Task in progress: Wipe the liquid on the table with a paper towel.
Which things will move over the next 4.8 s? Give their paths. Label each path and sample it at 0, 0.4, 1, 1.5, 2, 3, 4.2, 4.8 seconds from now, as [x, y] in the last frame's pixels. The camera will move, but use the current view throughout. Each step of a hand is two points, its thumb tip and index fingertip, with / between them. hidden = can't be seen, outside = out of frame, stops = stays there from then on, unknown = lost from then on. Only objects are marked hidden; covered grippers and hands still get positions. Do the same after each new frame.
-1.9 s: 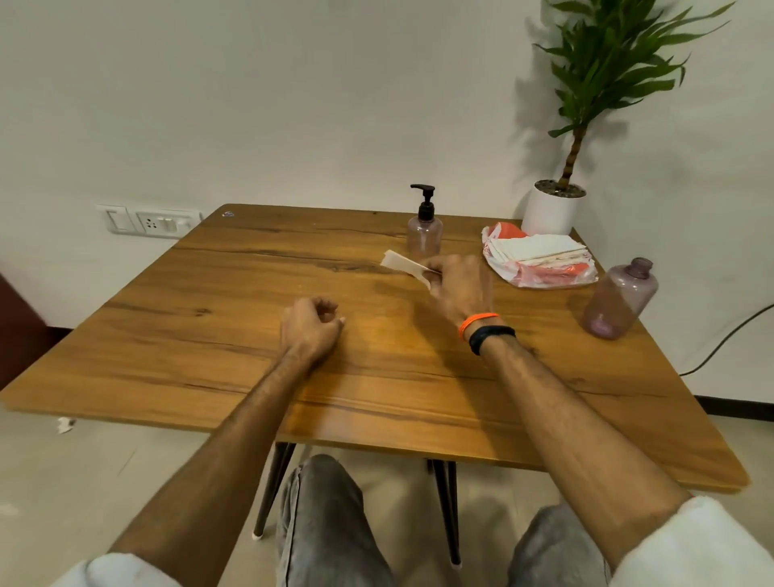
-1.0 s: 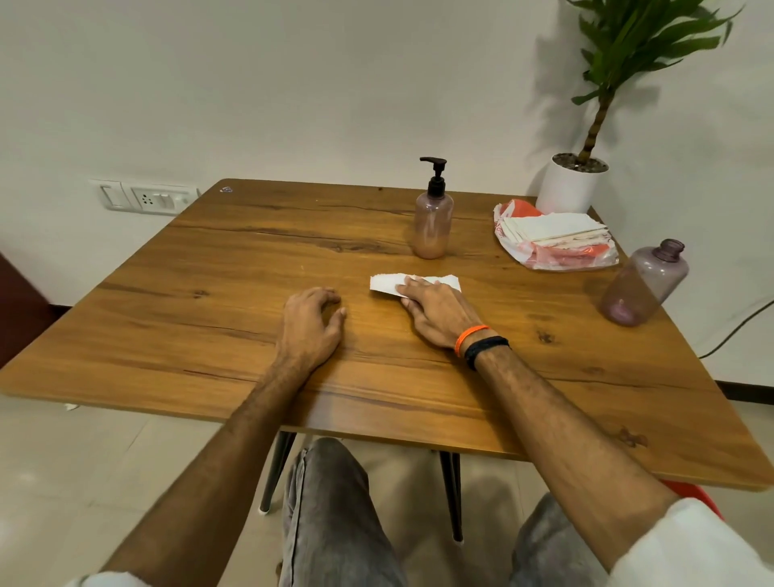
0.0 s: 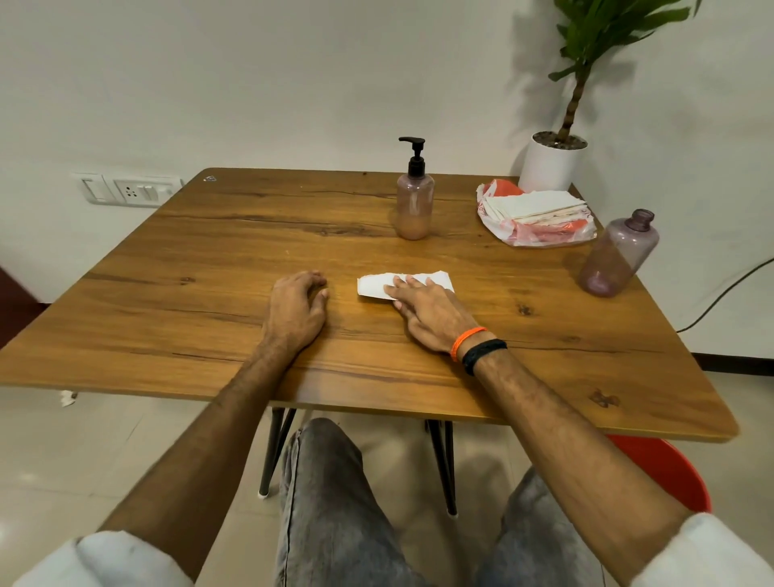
white paper towel: [404, 284] [363, 330] [393, 259] [382, 292] [390, 253] [391, 293] [384, 277] [371, 290]
left hand: [325, 291]/[324, 278] [326, 296]/[325, 282] [324, 294]/[324, 280] [324, 294]/[325, 280] [320, 295]/[323, 284] [308, 301]/[322, 282] [309, 284]/[320, 270] [348, 284]/[337, 275]
right hand: [398, 301]/[384, 287] [380, 335]/[361, 334] [417, 262]/[397, 243] [395, 300]/[376, 289] [396, 243]/[384, 237] [414, 289]/[388, 279] [396, 262]/[380, 266] [383, 284]/[376, 274]

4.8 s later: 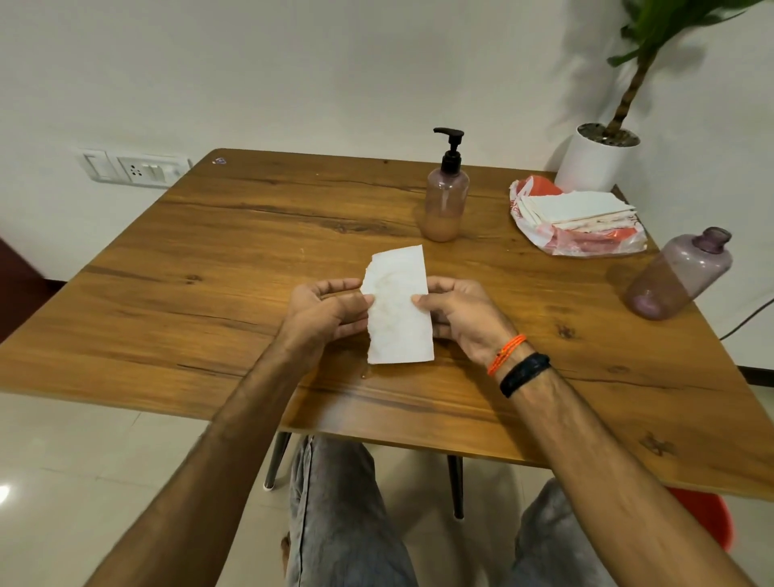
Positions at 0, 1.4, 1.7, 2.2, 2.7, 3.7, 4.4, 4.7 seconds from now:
white paper towel: [398, 305] [406, 274] [399, 288] [405, 286] [370, 303] [387, 361] [429, 337] [363, 360]
left hand: [373, 298]/[359, 284] [323, 314]/[325, 292] [322, 314]/[324, 293] stops
right hand: [411, 299]/[404, 288] [422, 285]/[401, 262] [408, 307]/[384, 281] [417, 277]/[403, 287] [386, 314]/[353, 304] [424, 386]/[362, 370] [431, 368]/[407, 319] [362, 400]/[332, 356]

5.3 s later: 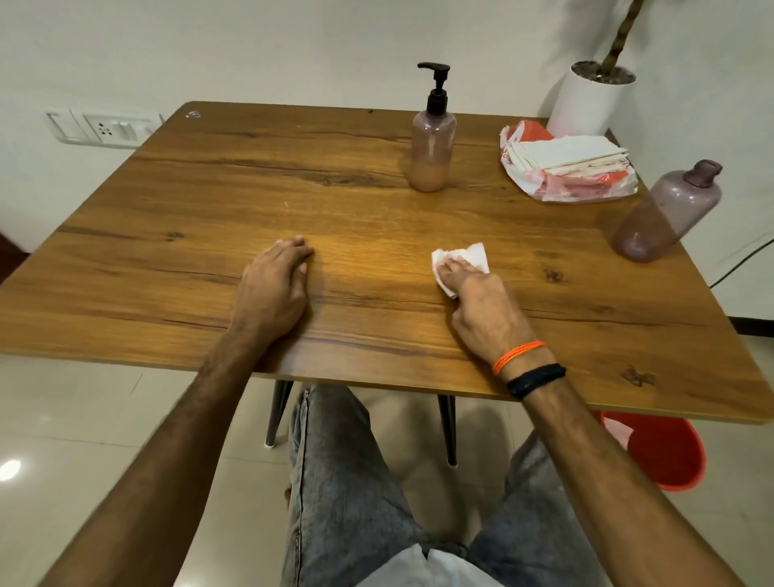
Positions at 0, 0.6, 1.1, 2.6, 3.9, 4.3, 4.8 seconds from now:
white paper towel: [460, 265] [355, 301] [443, 256] [394, 263] [358, 281] [354, 267] [385, 330]
left hand: [304, 268]/[309, 247] [292, 270]/[308, 248] [295, 269]/[308, 247] [381, 247]/[374, 249] [302, 269]/[307, 247] [297, 273]/[303, 251] [295, 272]/[303, 250]
right hand: [466, 298]/[437, 252] [382, 329]/[338, 292] [456, 283]/[428, 243] [398, 248]/[395, 244] [374, 298]/[331, 272] [384, 271]/[337, 252] [417, 333]/[362, 339]

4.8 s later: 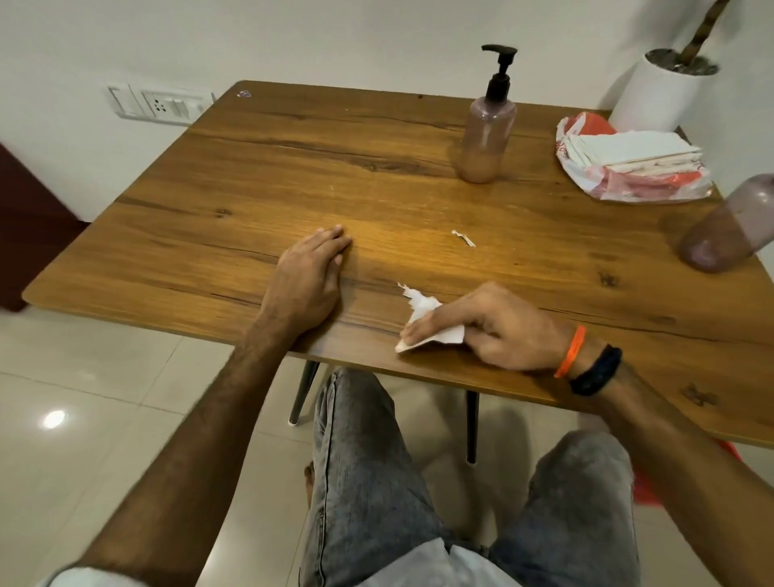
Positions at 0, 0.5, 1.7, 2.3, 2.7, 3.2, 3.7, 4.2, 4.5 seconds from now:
white paper towel: [429, 322] [388, 306] [490, 288] [458, 336] [491, 212] [452, 257] [479, 192] [408, 282] [447, 182]
left hand: [339, 257]/[347, 235] [338, 259]/[347, 237] [341, 262]/[349, 239] [340, 262]/[349, 236] [344, 261]/[350, 241] [340, 261]/[351, 239] [351, 241]/[353, 222] stops
right hand: [462, 328]/[405, 330] [406, 321]/[359, 313] [513, 292]/[477, 260] [467, 358]/[424, 321] [520, 228]/[489, 197] [467, 269]/[436, 244] [499, 206]/[469, 179] [420, 296]/[377, 269] [471, 191]/[440, 167]

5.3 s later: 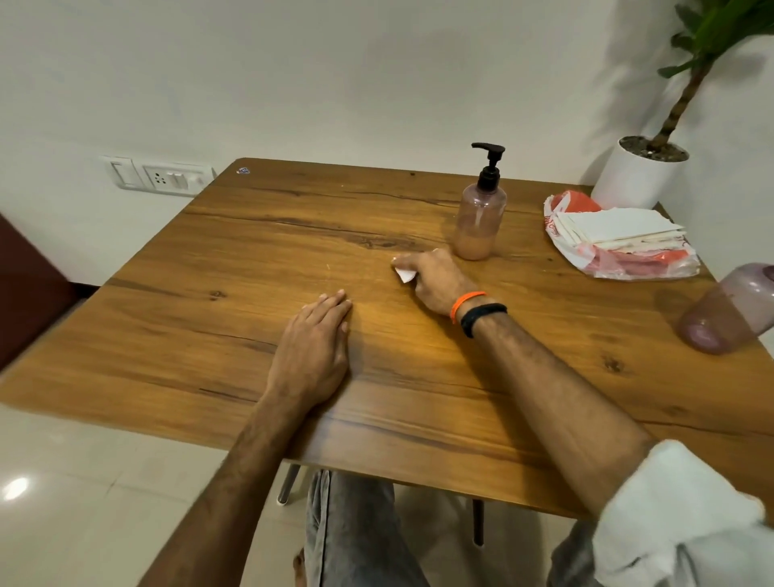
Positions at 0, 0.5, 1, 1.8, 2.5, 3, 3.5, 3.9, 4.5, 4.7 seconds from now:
white paper towel: [405, 274] [432, 282] [407, 357] [429, 370] [455, 363] [488, 324] [511, 290] [451, 395] [425, 356] [444, 341]
right hand: [429, 274]/[396, 257] [444, 289]/[415, 265] [420, 374]/[375, 356] [454, 373]/[406, 350] [477, 362]/[434, 340] [499, 343]/[464, 315] [529, 299]/[497, 273] [468, 390]/[425, 370] [437, 356]/[408, 330] [438, 331]/[453, 287]

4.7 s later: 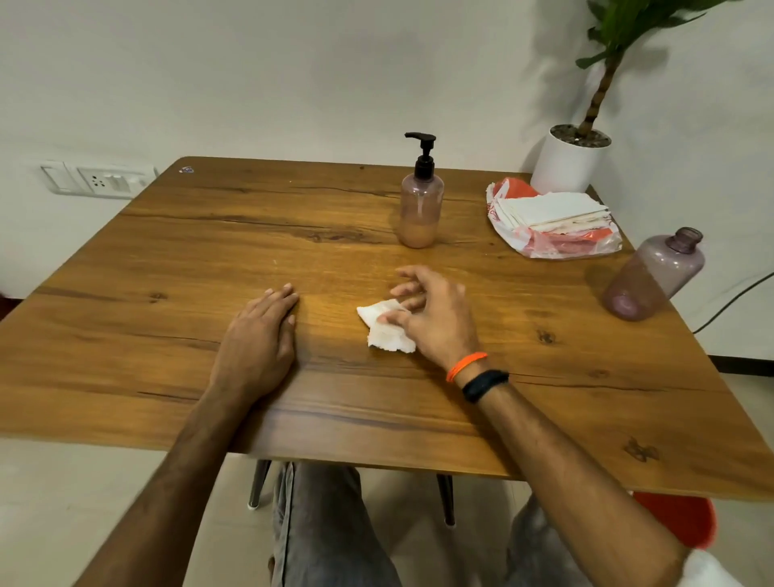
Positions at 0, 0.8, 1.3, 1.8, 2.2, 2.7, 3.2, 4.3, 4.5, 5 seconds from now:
white paper towel: [387, 326] [410, 268] [336, 326] [356, 278] [344, 259] [341, 384] [353, 357] [452, 307] [426, 350] [437, 301]
right hand: [380, 317]/[393, 273] [434, 285]/[415, 260] [364, 340]/[333, 329] [382, 294]/[351, 283] [375, 263]/[349, 251] [377, 376]/[340, 375] [386, 374]/[352, 361] [488, 316]/[456, 295] [459, 378]/[420, 354] [474, 312]/[442, 289]

